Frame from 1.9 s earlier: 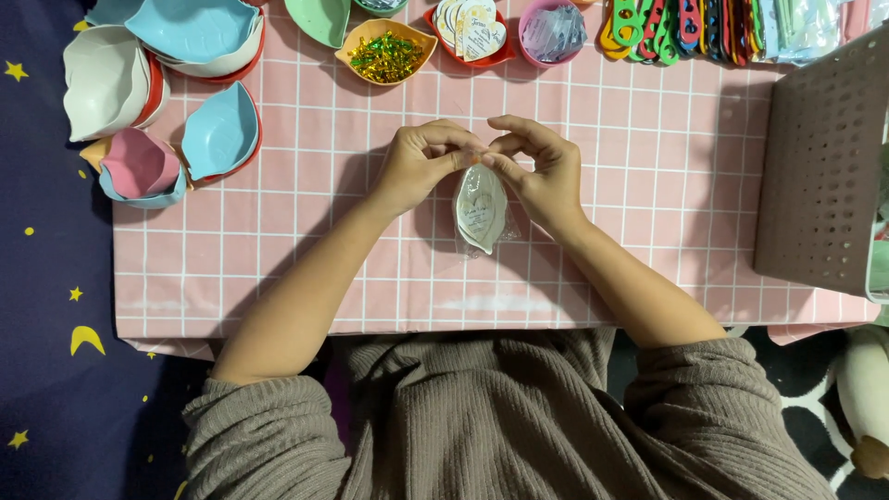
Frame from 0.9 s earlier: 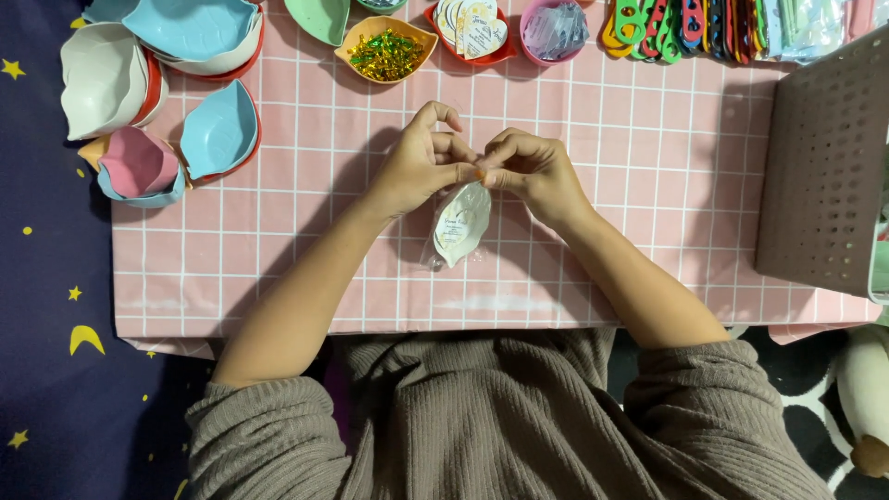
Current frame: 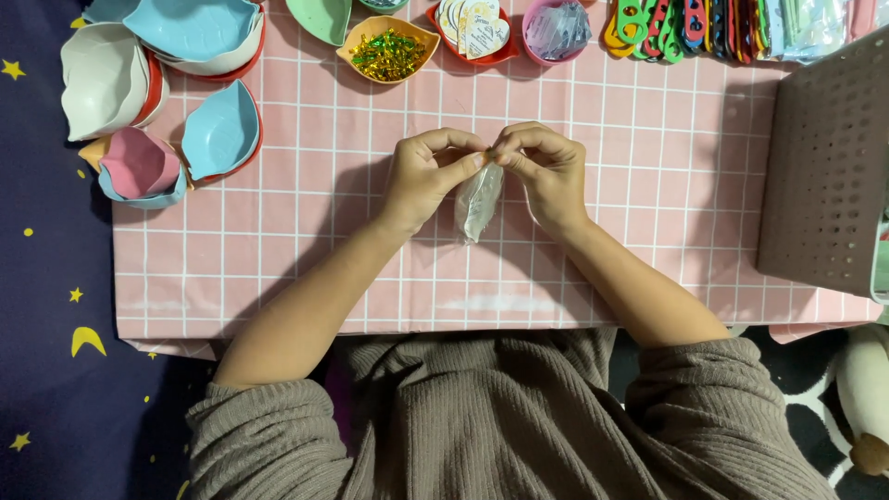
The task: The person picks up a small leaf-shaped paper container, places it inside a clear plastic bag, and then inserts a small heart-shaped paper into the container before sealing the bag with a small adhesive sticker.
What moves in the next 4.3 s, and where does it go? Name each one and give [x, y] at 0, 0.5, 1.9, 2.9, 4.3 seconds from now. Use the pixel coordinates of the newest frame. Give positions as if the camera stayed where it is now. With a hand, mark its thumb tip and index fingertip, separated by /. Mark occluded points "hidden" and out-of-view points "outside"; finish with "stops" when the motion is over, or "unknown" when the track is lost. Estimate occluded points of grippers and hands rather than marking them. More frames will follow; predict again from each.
white leaf dish wrapped in clear bag: [478, 199] [486, 181] [476, 169] [473, 189] [469, 203]
left hand: [488, 158]/[487, 144] [508, 182]/[492, 147] [501, 161]/[496, 139] [497, 171]/[493, 167] [487, 145]/[487, 137]
right hand: [490, 153]/[497, 155] [500, 137]/[506, 140] [509, 136]/[507, 121] [507, 150]/[497, 153] [474, 165]/[491, 112]

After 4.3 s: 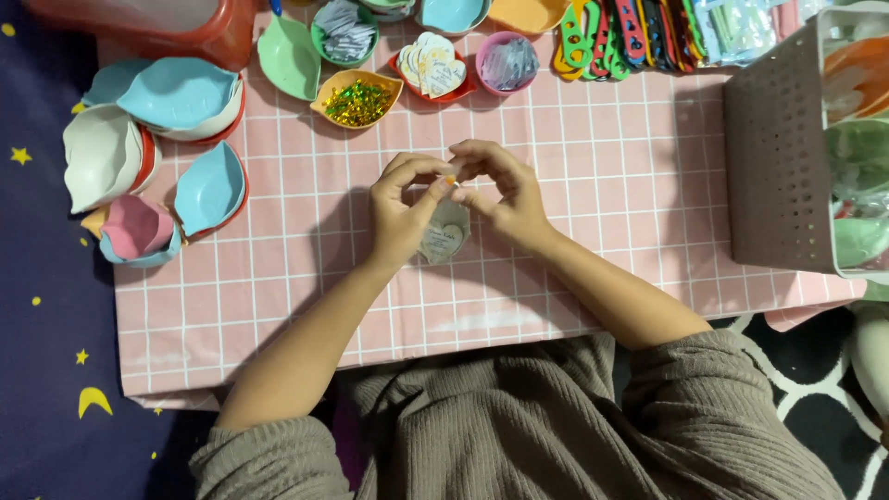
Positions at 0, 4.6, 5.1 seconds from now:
left hand: [452, 175]/[452, 167] [455, 204]/[462, 191] [461, 206]/[466, 176]
right hand: [443, 194]/[452, 145] outside [523, 223]/[543, 166]

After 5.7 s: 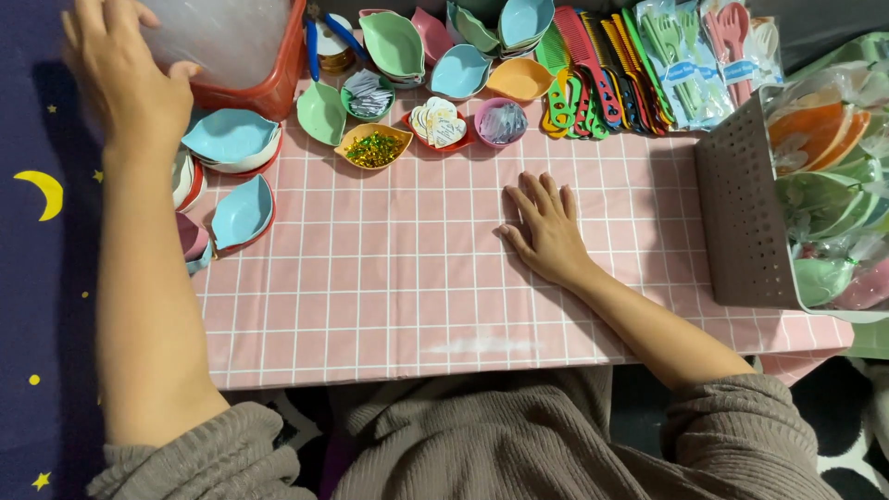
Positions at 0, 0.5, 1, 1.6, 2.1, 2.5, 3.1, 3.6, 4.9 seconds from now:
clear plastic bag: hidden hidden hidden [462, 258] [464, 234] [460, 253] [468, 266] [478, 268] [486, 267]
blue leaf-shaped dish: [242, 212] [242, 212] [242, 212] [242, 212] [242, 212] [242, 212] [242, 212] [242, 212] [258, 189]
left hand: [194, 70]/[149, 32] [109, 53]/[133, 39] unknown
right hand: [503, 228]/[508, 187] [503, 228]/[508, 187] [500, 227]/[506, 188] [497, 215]/[476, 188] [478, 195]/[476, 152] [462, 204]/[462, 197] [473, 204]/[483, 223] [473, 208]/[485, 225] [483, 204]/[491, 220]

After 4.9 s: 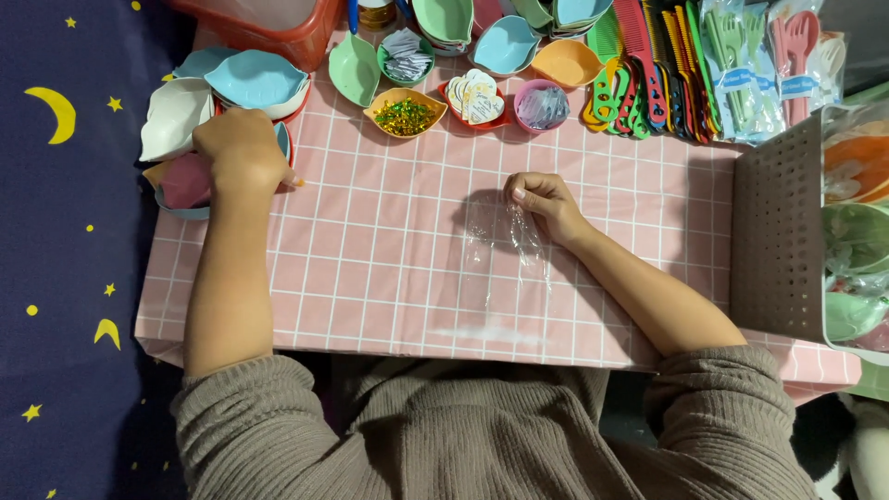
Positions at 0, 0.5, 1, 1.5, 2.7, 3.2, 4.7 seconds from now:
clear plastic bag: [506, 257] [505, 259] [502, 259] [499, 263] [487, 254] [480, 249] [465, 245]
blue leaf-shaped dish: [279, 143] [321, 135] [442, 164] [461, 186] [470, 159] [480, 169] [477, 218]
left hand: [284, 185]/[258, 146] [346, 168]/[314, 117] [464, 202]/[460, 130] [453, 183]/[464, 158] [446, 153]/[453, 142] [457, 164]/[466, 150] [472, 191]/[479, 171]
right hand: [513, 191]/[519, 208] [511, 192]/[518, 210] [508, 196]/[515, 214] [501, 206]/[506, 220] [500, 209]/[496, 209] [504, 200]/[500, 196] [488, 185]/[491, 180]

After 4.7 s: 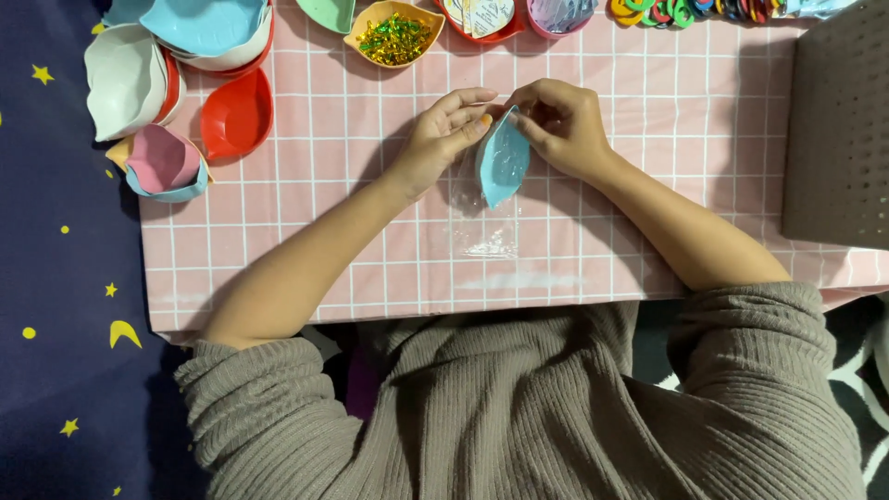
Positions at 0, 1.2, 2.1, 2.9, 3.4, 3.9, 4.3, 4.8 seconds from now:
clear plastic bag: [488, 189] [470, 144] [467, 152] [462, 147] [463, 146] [473, 171] [462, 174] [466, 160]
blue leaf-shaped dish: [503, 158] [478, 96] [476, 96] [467, 85] [466, 108] [480, 164] [466, 169] [471, 166]
heart-shaped paper tag: hidden outside [490, 19] [466, 91] [465, 119] [478, 172] [464, 177] [467, 172]
left hand: [489, 124]/[494, 96] [462, 96]/[470, 63] [456, 96]/[461, 55] [443, 83]/[444, 40] [448, 87]/[450, 43] [464, 106]/[459, 102] [461, 98]/[454, 98] [458, 103]/[457, 73]
right hand: [507, 114]/[510, 107] [507, 7]/outside [514, 5]/outside [465, 37]/outside [481, 94]/[463, 44] [497, 124]/[480, 107] [471, 134]/[472, 108] [480, 108]/[489, 101]

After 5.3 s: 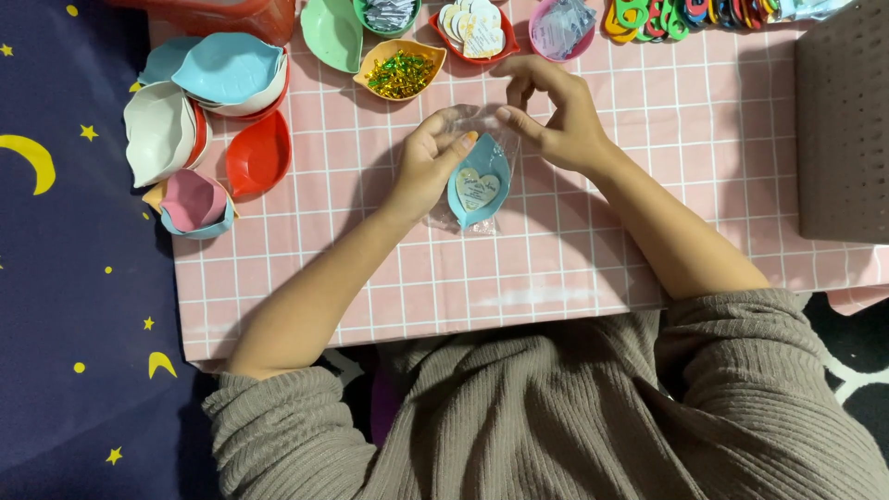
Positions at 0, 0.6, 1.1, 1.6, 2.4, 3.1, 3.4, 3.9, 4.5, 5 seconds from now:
clear plastic bag: [475, 175] [472, 170] [474, 179] [471, 186] [466, 189] [466, 192] [469, 191] [473, 197] [479, 200] [481, 207]
blue leaf-shaped dish: [478, 181] [475, 169] [475, 180] [476, 187] [474, 191] [469, 192] [470, 191] [476, 198] [482, 200] [485, 209]
heart-shaped paper tag: [476, 189] [475, 177] [476, 184] [478, 194] [473, 200] [472, 200] [473, 198] [478, 204] [486, 204] [486, 211]
left hand: [474, 136]/[473, 108] [463, 126]/[455, 106] [469, 127]/[459, 121] [474, 134]/[471, 131] [468, 132]/[465, 127] [468, 138]/[467, 134] [461, 137]/[468, 133] [468, 136]/[465, 139] [464, 136]/[472, 136] [470, 139]/[467, 143]
right hand: [496, 106]/[495, 75] [486, 108]/[482, 112] [485, 122]/[484, 143] [486, 123]/[488, 144] [480, 136]/[479, 142] [474, 141]/[470, 137] [475, 136]/[469, 139] [478, 137]/[487, 157] [474, 135]/[477, 143] [475, 144]/[484, 156]

